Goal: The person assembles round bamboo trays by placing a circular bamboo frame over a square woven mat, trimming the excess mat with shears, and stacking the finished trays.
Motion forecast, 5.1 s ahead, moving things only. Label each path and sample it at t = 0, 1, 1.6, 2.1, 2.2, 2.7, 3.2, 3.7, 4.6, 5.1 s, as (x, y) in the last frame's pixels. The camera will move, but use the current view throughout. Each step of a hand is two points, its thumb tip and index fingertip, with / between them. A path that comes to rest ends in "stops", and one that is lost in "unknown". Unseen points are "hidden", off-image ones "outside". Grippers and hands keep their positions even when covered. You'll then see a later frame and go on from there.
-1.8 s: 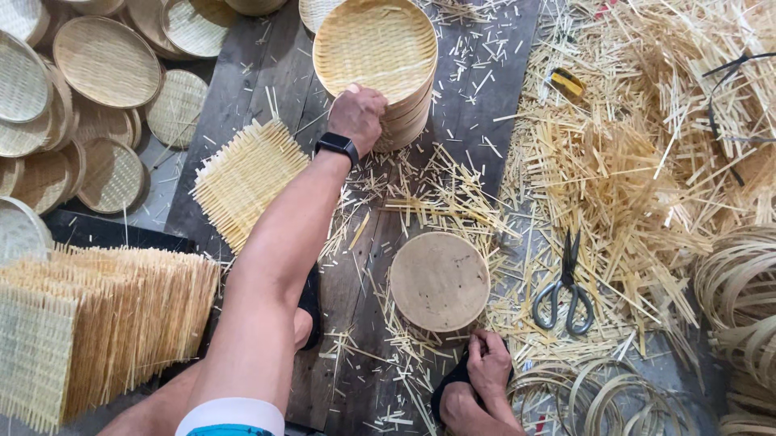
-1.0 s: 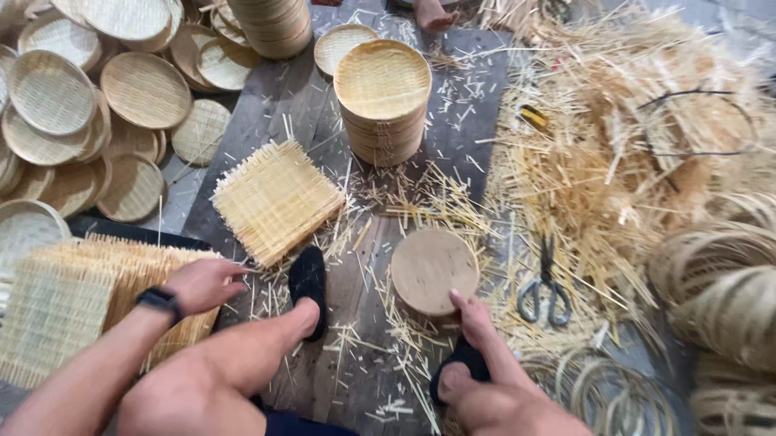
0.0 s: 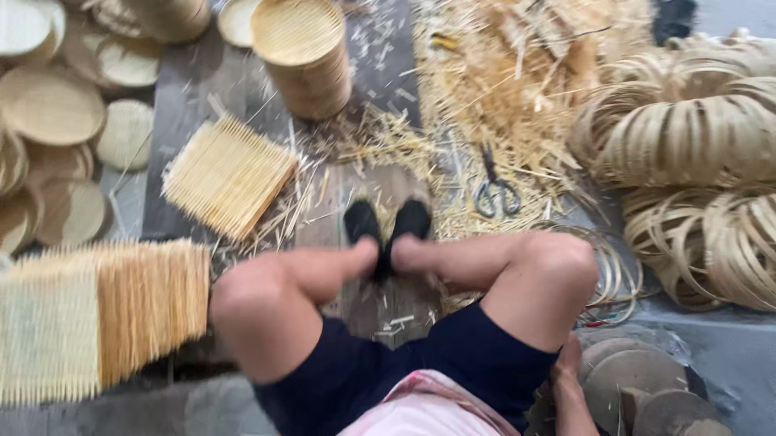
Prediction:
left hand: (347, 323)/(342, 300) (320, 247)/(306, 239) (424, 120)/(429, 146) (363, 211)/(367, 211) (356, 206)/(364, 216) (324, 212)/(325, 229) (439, 145)/(428, 175) (298, 232)/(299, 236) (265, 207)/(249, 197) (240, 195)/(234, 196)
right hand: (544, 326)/(542, 324) (485, 265)/(482, 266) (409, 236)/(408, 240) (412, 231)/(412, 236) (412, 229)/(412, 234) (406, 230)/(407, 236) (404, 234)/(407, 241) (448, 237)/(449, 244) (424, 207)/(416, 214) (439, 232)/(433, 233)

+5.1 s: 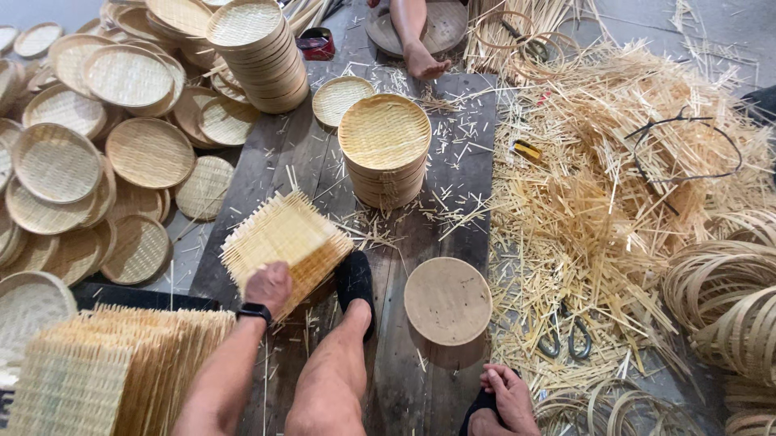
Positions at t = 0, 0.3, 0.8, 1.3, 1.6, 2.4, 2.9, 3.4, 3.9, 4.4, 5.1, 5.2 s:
square woven bamboo mat: (279, 242) (255, 223) (435, 284) (448, 304) (445, 313) (438, 313) (445, 303) (448, 300) (466, 310) stops
thin bamboo hoop: hidden hidden hidden hidden hidden hidden hidden hidden outside outside (535, 398) (538, 404)
left hand: (288, 274)/(282, 273) (232, 232)/(228, 233) (407, 303)/(415, 296) (406, 299)/(386, 287) (404, 306)/(400, 306) (398, 311)/(389, 301) (401, 311)/(393, 303) (402, 309)/(396, 300) (394, 282)/(374, 267) (414, 281)/(405, 266) (490, 299)/(499, 305) (492, 290)/(503, 315)
right hand: (487, 366)/(480, 363) (486, 366)/(480, 359) (524, 334)/(493, 336) (487, 324)/(490, 320) (485, 331)/(489, 328) (483, 330)/(488, 327) (487, 324)/(492, 321) (490, 325)/(501, 321) (630, 435)/outside outside (513, 321)/(528, 311) (505, 332)/(516, 323)

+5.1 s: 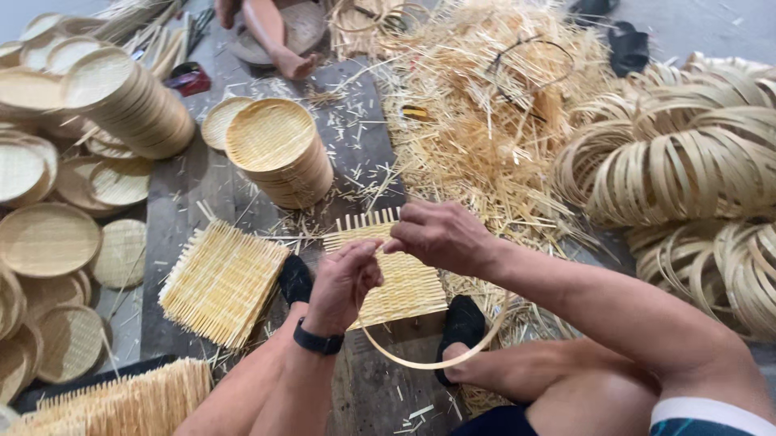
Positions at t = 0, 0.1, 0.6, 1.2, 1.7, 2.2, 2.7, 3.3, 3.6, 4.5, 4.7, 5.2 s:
thin bamboo hoop: (430, 303) (433, 307) (448, 320) (409, 260) (394, 233) (387, 231) (390, 241) (388, 258) (388, 260) (391, 268) (394, 275) (391, 275)
left hand: (369, 240)/(381, 242) (369, 231)/(388, 248) (379, 227)/(402, 256) (341, 212)/(346, 237) (309, 212)/(322, 239) (300, 218)/(314, 243) (312, 223)/(319, 249) (343, 260)/(339, 260) (349, 269)/(344, 263) (349, 281)/(344, 275) (351, 286)/(345, 282) (349, 286)/(344, 283)
right hand: (391, 248)/(401, 236) (387, 260)/(393, 249) (391, 266)/(394, 253) (455, 186)/(435, 189) (458, 193)/(444, 173) (455, 191)/(460, 226) (445, 201)/(466, 231) (428, 242)/(432, 235) (427, 252)/(431, 243) (429, 256)/(434, 251) stops

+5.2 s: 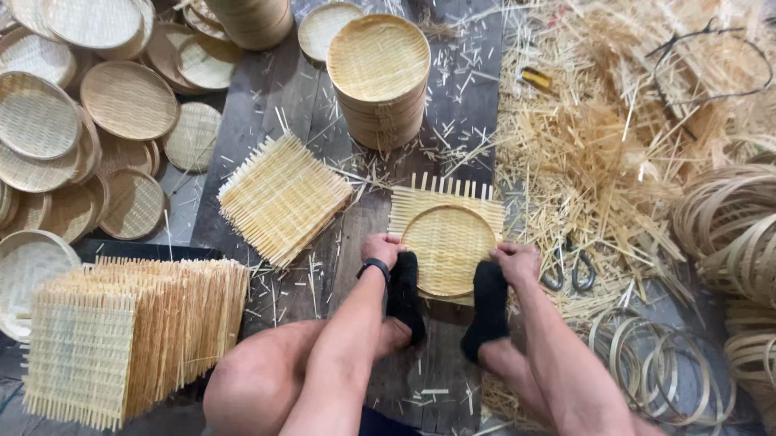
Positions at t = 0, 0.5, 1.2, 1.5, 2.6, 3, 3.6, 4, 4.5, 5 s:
square woven bamboo mat: (447, 242) (439, 232) (455, 237) (451, 238) (447, 263) (448, 259) (446, 272) (457, 268) (450, 260) (446, 256)
thin bamboo hoop: (449, 251) (442, 242) (458, 246) (455, 246) (447, 264) (449, 261) (446, 274) (456, 271) (450, 261) (446, 256)
left hand: (402, 246)/(398, 242) (408, 218)/(402, 215) (450, 207)/(447, 208) (447, 209)/(443, 209) (446, 226)/(437, 230) (410, 247)/(405, 249) (407, 259)/(398, 263) (443, 242)/(436, 240) (444, 240)/(433, 227) (433, 235)/(419, 238)
right hand: (491, 250)/(500, 245) (446, 270)/(459, 228) (424, 297)/(430, 257) (422, 295)/(427, 257) (474, 210)/(465, 215) (426, 218)/(438, 222) (435, 221)/(440, 223) (428, 311)/(427, 272) (482, 229)/(486, 234) (515, 230)/(516, 231)

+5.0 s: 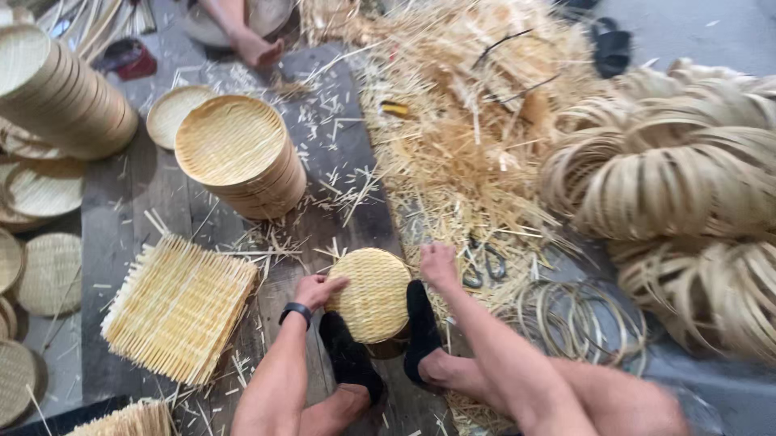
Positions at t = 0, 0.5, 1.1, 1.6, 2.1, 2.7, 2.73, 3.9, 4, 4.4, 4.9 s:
round wooden mold with block handle: hidden (366, 279) (369, 316) (376, 301) (388, 295) (389, 297) (388, 294) (380, 291) (378, 292) (376, 298) (378, 304)
square woven bamboo mat: (367, 294) (368, 293) (371, 323) (379, 304) (390, 302) (384, 297) (384, 294) (375, 289) (374, 290) (373, 297) (375, 307)
thin bamboo hoop: (367, 294) (368, 290) (371, 317) (379, 299) (390, 297) (386, 297) (386, 294) (379, 290) (376, 291) (374, 298) (376, 305)
metal shears: (478, 257) (478, 257) (478, 257) (478, 257) (487, 262) (489, 282) (495, 284) (477, 294) (464, 299) (427, 281) (429, 278)
left hand: (347, 281)/(337, 286) (367, 316)/(365, 310) (312, 331)/(309, 324) (295, 315)/(291, 310) (413, 291)/(359, 294) (398, 322)/(382, 274) (399, 321)/(381, 273) (395, 298)/(352, 275) (392, 289)/(350, 271) (394, 302)/(351, 271) (389, 314)/(358, 273)
right hand: (419, 248)/(422, 246) (551, 255)/(557, 253) (373, 347)/(369, 287) (374, 321)/(367, 289) (473, 267)/(484, 257) (486, 300)/(484, 292) (491, 303)/(489, 296) (477, 315)/(491, 308) (465, 320)/(484, 309) (438, 291)/(447, 278) (435, 282)/(445, 268)

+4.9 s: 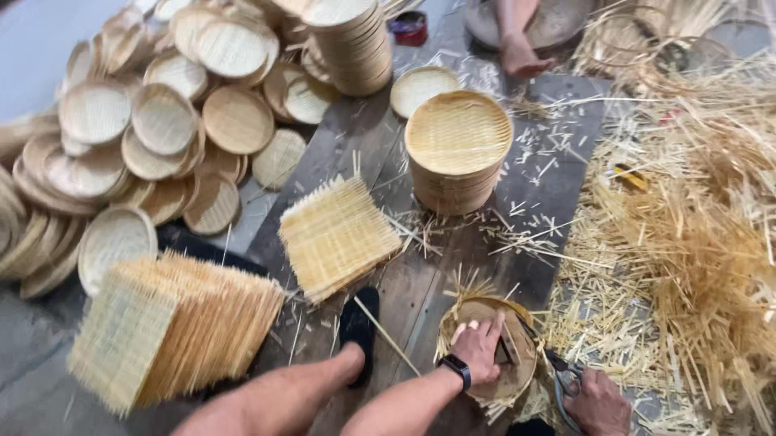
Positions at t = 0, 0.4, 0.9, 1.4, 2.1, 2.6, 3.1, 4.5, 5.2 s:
round wooden mold with block handle: (492, 349) (488, 347) (492, 343) (492, 347) (497, 351) (497, 346) (494, 335) (491, 325) (489, 329)
square woven bamboo mat: (487, 349) (485, 346) (491, 340) (492, 343) (498, 346) (499, 342) (494, 333) (491, 325) (489, 329)
thin bamboo hoop: (490, 349) (486, 347) (492, 343) (492, 345) (498, 349) (498, 344) (494, 335) (491, 325) (489, 329)
metal shears: (558, 369) (559, 365) (568, 364) (563, 359) (546, 349) (542, 342) (547, 349) (549, 351) (562, 358)
left hand: (496, 366)/(495, 307) (489, 371)/(505, 319) (505, 368)/(483, 301) (502, 375)/(481, 308) (497, 384)/(501, 313) (488, 375)/(512, 317) (505, 366)/(492, 307) (510, 349)/(490, 299) (494, 359)/(505, 319)
right hand: (561, 378)/(583, 376) (569, 380)/(584, 375) (574, 379)/(595, 377) (573, 374)/(590, 371) (568, 378)/(581, 367) (559, 367)/(580, 359) (547, 368)/(573, 364) (547, 355)/(573, 349) (559, 358)/(583, 359)

